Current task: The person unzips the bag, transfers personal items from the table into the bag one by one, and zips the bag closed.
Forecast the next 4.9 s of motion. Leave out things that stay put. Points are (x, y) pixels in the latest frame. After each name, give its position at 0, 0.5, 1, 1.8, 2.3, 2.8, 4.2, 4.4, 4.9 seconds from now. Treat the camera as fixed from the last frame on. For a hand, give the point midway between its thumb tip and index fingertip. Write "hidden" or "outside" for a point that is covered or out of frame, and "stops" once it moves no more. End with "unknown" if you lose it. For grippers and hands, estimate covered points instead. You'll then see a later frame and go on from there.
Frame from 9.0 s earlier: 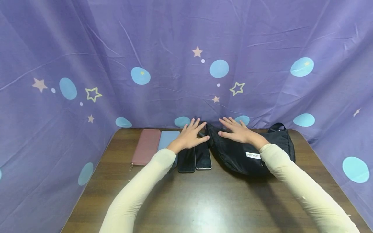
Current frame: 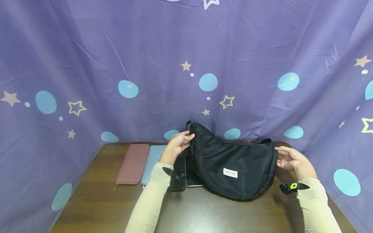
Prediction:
black shoulder bag with white label: (232, 166) (233, 164) (235, 142) (234, 154) (232, 156) (232, 163) (234, 169) stops
left hand: (191, 133) (191, 133) (188, 128) (185, 135) (182, 137) (182, 142) (186, 140) (191, 134) (237, 141)

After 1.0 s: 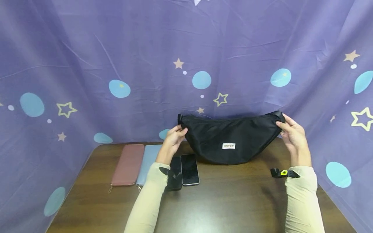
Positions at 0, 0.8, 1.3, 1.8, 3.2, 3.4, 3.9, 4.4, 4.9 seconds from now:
black shoulder bag with white label: (230, 140) (228, 152) (227, 154) (227, 160) (229, 166) stops
left hand: (183, 127) (179, 134) (177, 136) (177, 141) (181, 139) (186, 133) (231, 139) (250, 140) (252, 138)

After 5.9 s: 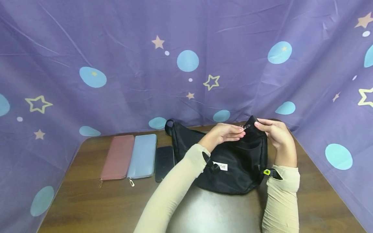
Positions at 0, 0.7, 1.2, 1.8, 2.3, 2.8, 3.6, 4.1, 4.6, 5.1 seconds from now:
left hand: (239, 130) (235, 134) (228, 135) (213, 133) (209, 135) (209, 136) (205, 136) (202, 136) (199, 136) (191, 135)
right hand: (251, 123) (248, 127) (250, 121) (259, 118) (258, 120) (258, 122) (262, 124) stops

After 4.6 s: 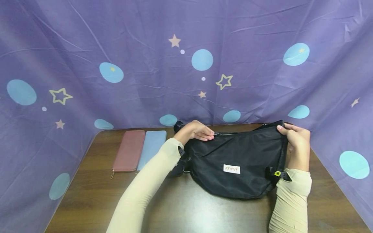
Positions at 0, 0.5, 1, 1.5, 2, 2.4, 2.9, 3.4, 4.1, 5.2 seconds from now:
left hand: (209, 135) (201, 134) (198, 133) (192, 132) (188, 130) (186, 130) (184, 129) (182, 127) (180, 125) (173, 124)

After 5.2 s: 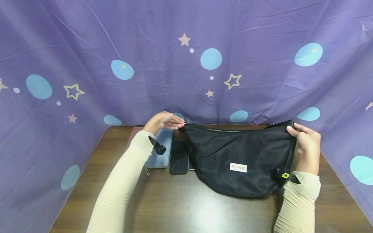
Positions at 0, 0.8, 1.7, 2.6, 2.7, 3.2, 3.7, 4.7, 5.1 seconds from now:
black shoulder bag with white label: (240, 161) (240, 162) (241, 162) (239, 156) (239, 155) (237, 152) (237, 154) (232, 151) (242, 139)
left hand: (180, 122) (181, 124) (229, 134) (228, 131) (228, 129) (224, 129) (226, 134) (211, 133) (208, 130)
right hand: (283, 125) (283, 123) (284, 124) (255, 121) (243, 125) (225, 130) (226, 134) (253, 133) (271, 112)

